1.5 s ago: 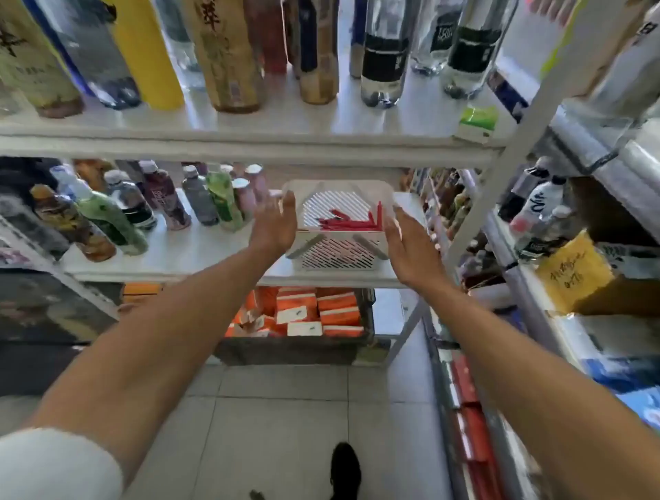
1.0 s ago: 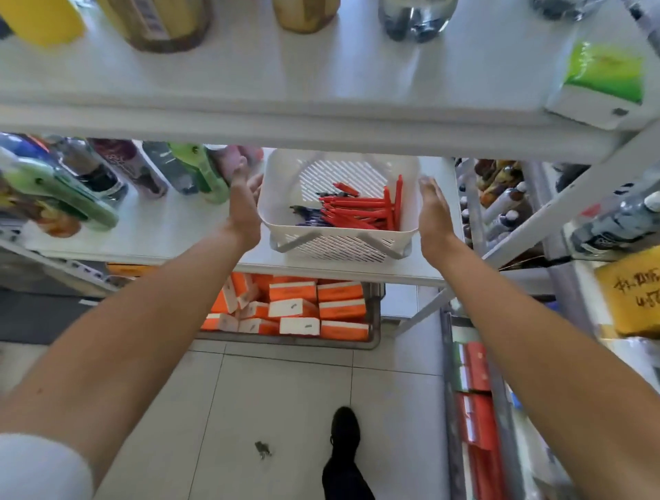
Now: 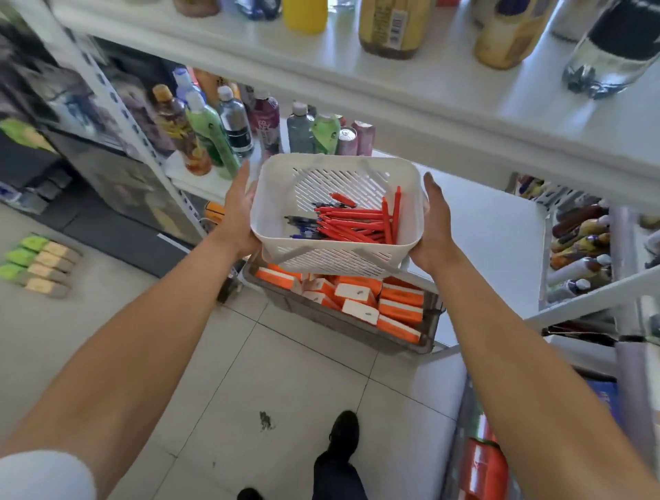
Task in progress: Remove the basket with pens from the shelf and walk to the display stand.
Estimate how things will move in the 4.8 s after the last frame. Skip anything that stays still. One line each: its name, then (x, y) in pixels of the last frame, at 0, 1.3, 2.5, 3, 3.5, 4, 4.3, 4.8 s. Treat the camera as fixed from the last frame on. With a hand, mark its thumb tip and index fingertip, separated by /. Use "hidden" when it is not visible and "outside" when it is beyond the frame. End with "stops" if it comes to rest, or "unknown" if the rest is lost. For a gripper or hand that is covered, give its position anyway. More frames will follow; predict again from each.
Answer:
white plastic basket: (336, 212) outside outside outside outside outside outside outside
left hand: (249, 163)/(294, 170) outside outside outside outside outside outside outside
right hand: (423, 177)/(385, 184) outside outside outside outside outside outside outside

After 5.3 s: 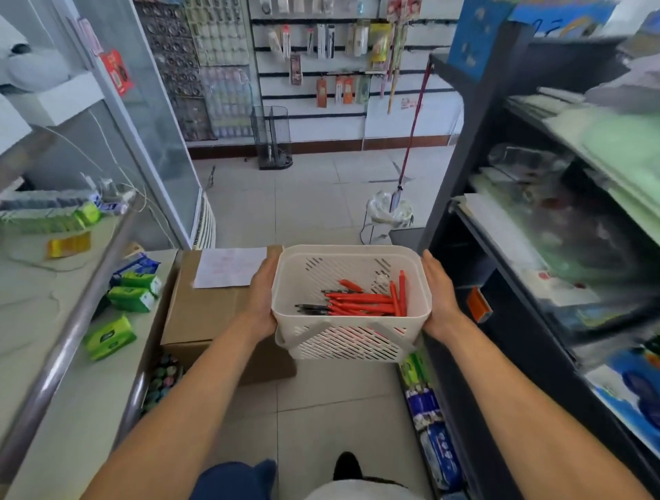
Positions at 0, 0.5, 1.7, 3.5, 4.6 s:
white plastic basket: (351, 299) (342, 205) (350, 107) (450, 88) (498, 132)
left hand: (286, 249)/(305, 265) (297, 168)/(310, 183) (322, 87)/(332, 98) (450, 71)/(453, 74) (544, 117)/(533, 134)
right hand: (422, 254)/(388, 262) (394, 167)/(371, 179) (385, 86)/(370, 88) (479, 89)/(471, 86) (486, 135)/(495, 138)

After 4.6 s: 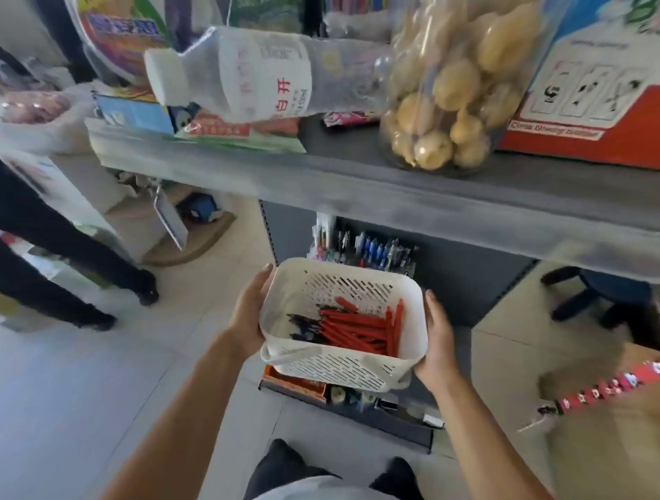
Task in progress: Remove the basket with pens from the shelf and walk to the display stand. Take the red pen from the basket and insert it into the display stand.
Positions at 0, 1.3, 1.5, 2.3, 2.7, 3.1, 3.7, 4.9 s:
white plastic basket: (343, 324) (349, 482) (349, 485) (342, 451) (343, 450) (339, 457) (338, 461) (341, 456)
left hand: (272, 265)/(299, 274) (301, 442)/(321, 442) (301, 449)/(320, 450) (309, 417)/(326, 427) (311, 417)/(327, 429) (314, 423)/(325, 437) (318, 425)/(322, 434) (299, 426)/(317, 429)
right hand: (423, 293)/(390, 294) (405, 484)/(387, 472) (405, 487)/(388, 463) (369, 440)/(373, 429) (369, 438)/(382, 428) (359, 446)/(376, 437) (361, 462)/(365, 450) (355, 463)/(353, 457)

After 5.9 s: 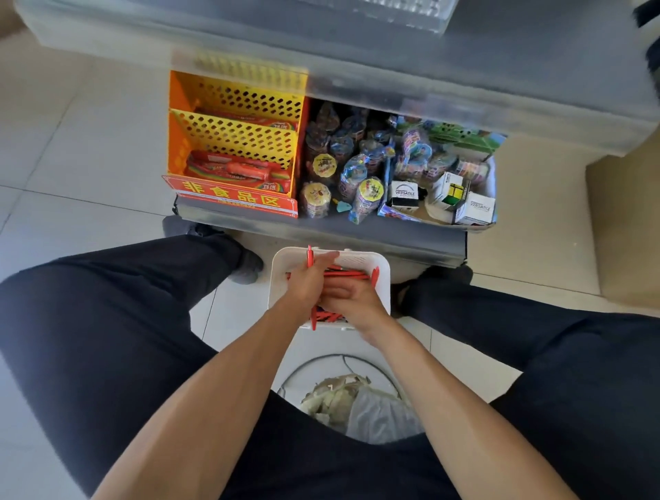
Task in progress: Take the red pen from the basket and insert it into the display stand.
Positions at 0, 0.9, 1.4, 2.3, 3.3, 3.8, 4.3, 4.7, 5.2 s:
bunch of red pens: (311, 288) (286, 276) (292, 277) (311, 286) (276, 294) (276, 298) (293, 282) (295, 276) (268, 279)
left hand: (342, 252)/(342, 266) (295, 254)/(307, 259) (300, 254)/(315, 258) (327, 277)/(337, 279) (292, 268)/(304, 282) (291, 273)/(305, 287) (325, 258)/(321, 268) (308, 254)/(313, 268) (283, 252)/(270, 270)
right hand: (318, 304)/(314, 287) (336, 269)/(361, 265) (353, 283)/(343, 272) (331, 250)/(319, 240) (352, 296)/(349, 300) (343, 311)/(338, 314) (322, 278)/(317, 269) (314, 282)/(317, 272) (325, 311)/(323, 308)

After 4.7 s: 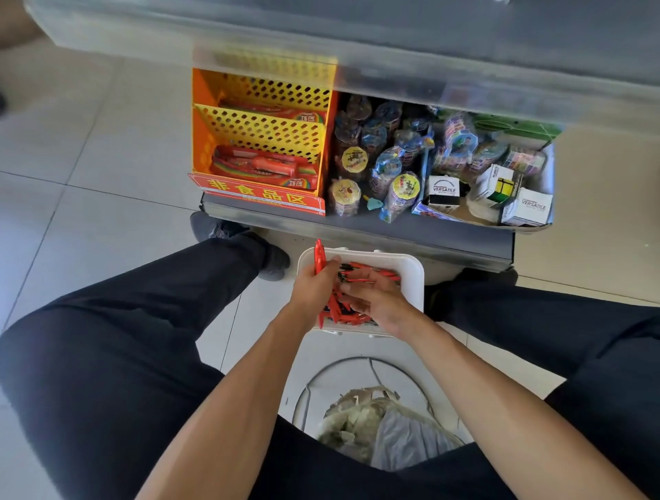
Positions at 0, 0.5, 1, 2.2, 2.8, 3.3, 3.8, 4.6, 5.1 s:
bunch of red pens: (321, 282) (293, 285) (285, 292) (295, 283) (260, 289) (264, 295) (282, 287) (291, 284) (268, 291)
left hand: (335, 259)/(340, 274) (308, 255)/(295, 276) (295, 258)/(297, 279) (312, 257)/(313, 272) (270, 258)/(270, 272) (280, 267)/(273, 280) (308, 255)/(299, 272) (297, 258)/(297, 267) (279, 261)/(276, 276)
right hand: (341, 290)/(345, 278) (352, 316)/(350, 313) (345, 320)/(342, 325) (306, 312)/(307, 317) (340, 305)/(342, 295) (339, 307)/(340, 308) (336, 304)/(336, 301) (345, 310)/(337, 313) (317, 309)/(313, 315)

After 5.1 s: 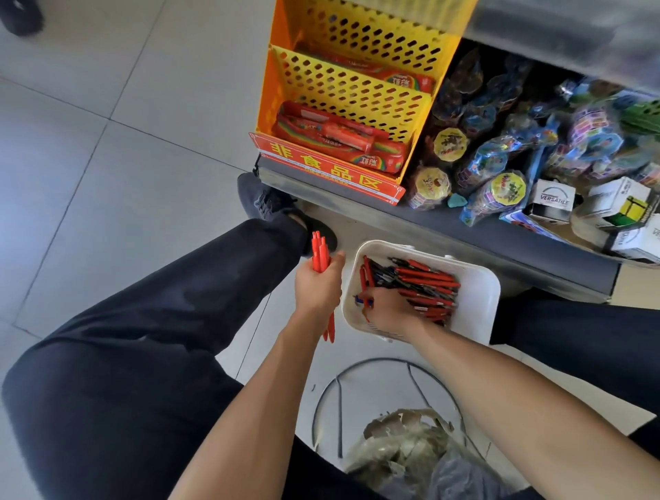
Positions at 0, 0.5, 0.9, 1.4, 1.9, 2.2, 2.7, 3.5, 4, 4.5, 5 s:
bunch of red pens: (324, 287) (326, 289) (345, 288) (375, 283) (347, 290) (328, 294) (325, 296) (364, 286) (376, 294) (354, 292) (354, 294)
red pen: hidden (372, 290) (398, 286) hidden hidden hidden hidden hidden hidden hidden hidden
red pen: hidden hidden hidden hidden hidden hidden hidden hidden (425, 277) (420, 282) (414, 289)
left hand: (340, 254)/(335, 272) (349, 261)/(336, 274) (384, 257)/(364, 271) (396, 263)/(389, 267) (363, 265)/(364, 275) (352, 263)/(344, 282) (350, 265)/(339, 284) (395, 270)/(379, 271) (394, 286)/(387, 281) (374, 279)/(372, 280) (371, 279)/(371, 279)
right hand: (367, 308)/(361, 313) (386, 320)/(376, 317) (386, 322)/(396, 306) (386, 317)/(405, 304) (384, 311)/(391, 301) (364, 303)/(376, 300) (370, 311)/(369, 309) (377, 328)/(368, 320) (453, 296)/(437, 291) (443, 292)/(434, 285) (419, 300)/(418, 300)

